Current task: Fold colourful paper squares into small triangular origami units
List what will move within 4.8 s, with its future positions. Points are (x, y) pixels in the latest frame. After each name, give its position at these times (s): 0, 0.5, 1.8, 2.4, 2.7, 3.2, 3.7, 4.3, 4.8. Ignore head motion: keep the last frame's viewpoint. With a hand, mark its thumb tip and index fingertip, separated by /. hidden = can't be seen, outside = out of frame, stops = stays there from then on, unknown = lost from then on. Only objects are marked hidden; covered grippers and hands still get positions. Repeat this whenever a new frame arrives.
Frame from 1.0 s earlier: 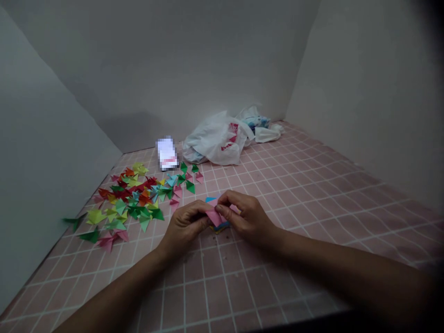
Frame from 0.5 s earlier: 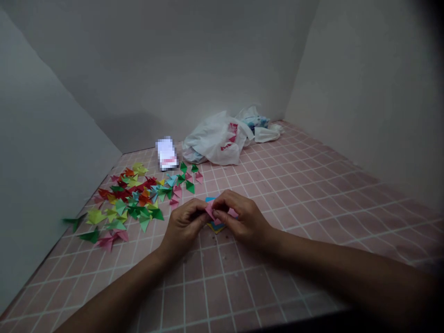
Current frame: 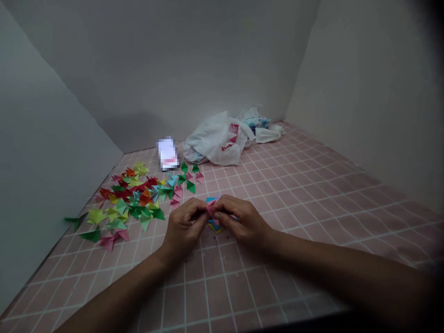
left hand: (209, 212)/(212, 216) (208, 212)/(211, 217) (206, 211)/(210, 216) (206, 210)/(210, 215) (208, 214)/(213, 219) (209, 207)/(204, 206) (215, 210)/(213, 206) stops
right hand: (214, 214)/(213, 220) (216, 214)/(214, 221) (215, 210)/(216, 213) (220, 205)/(224, 207) (217, 208)/(222, 205) (219, 210)/(221, 208) (216, 201)/(223, 210) (211, 208)/(217, 214) (210, 215)/(217, 212)

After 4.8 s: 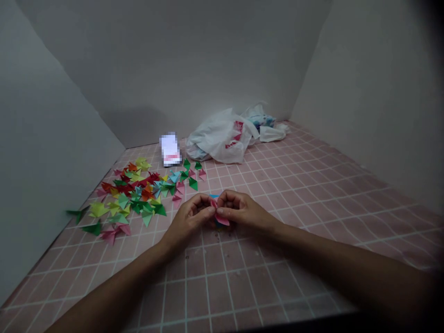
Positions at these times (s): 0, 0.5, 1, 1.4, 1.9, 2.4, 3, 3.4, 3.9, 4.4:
left hand: (217, 207)/(217, 206) (219, 205)/(217, 206) (218, 207)/(216, 207) (219, 208)/(216, 207) (217, 207)/(215, 208) (217, 206)/(216, 210) (215, 208)/(216, 212) (217, 211)/(216, 212) (216, 209)/(216, 215) (213, 205)/(214, 217)

